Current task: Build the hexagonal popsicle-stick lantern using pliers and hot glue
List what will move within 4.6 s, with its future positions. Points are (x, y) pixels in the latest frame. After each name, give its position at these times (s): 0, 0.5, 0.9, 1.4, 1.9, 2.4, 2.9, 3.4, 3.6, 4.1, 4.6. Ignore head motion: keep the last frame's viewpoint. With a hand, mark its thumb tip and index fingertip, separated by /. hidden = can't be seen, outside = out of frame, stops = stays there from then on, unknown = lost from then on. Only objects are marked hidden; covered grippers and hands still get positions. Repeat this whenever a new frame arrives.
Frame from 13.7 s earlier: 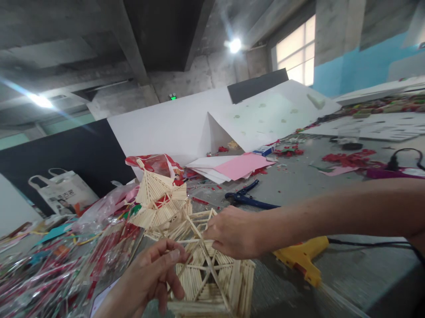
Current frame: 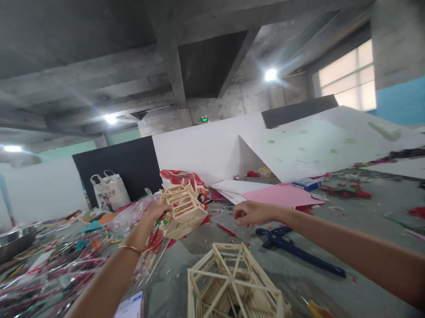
right hand: (239, 224)/(237, 223) (243, 230)/(241, 228) (235, 229)/(234, 228) (202, 211)/(203, 212) (193, 212)/(195, 212) (193, 215)/(196, 215) (192, 218)/(194, 217) (191, 219)/(193, 220) (191, 220)/(193, 221) (191, 220)/(192, 220) (197, 220)/(194, 220)

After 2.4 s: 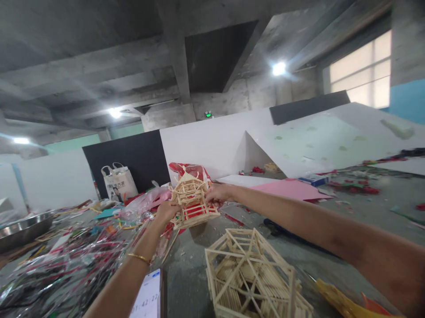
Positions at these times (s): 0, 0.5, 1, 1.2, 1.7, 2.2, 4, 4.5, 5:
wooden stick pavilion with pointed roof: (193, 201) (193, 200) (192, 201) (192, 200) (193, 200) (193, 200) (207, 197) stops
left hand: (183, 206)/(179, 214) (181, 207)/(178, 213) (180, 208)/(177, 214) (180, 208)/(176, 213) (180, 207)/(176, 214) (179, 209)/(175, 217) (213, 190)/(205, 197) (211, 190)/(205, 197) (208, 194)/(204, 202)
right hand: (207, 204)/(210, 204) (207, 206)/(208, 206) (206, 207)/(207, 208) (205, 208)/(208, 209) (206, 208)/(207, 208) (210, 209)/(208, 208) (226, 197)/(229, 198) stops

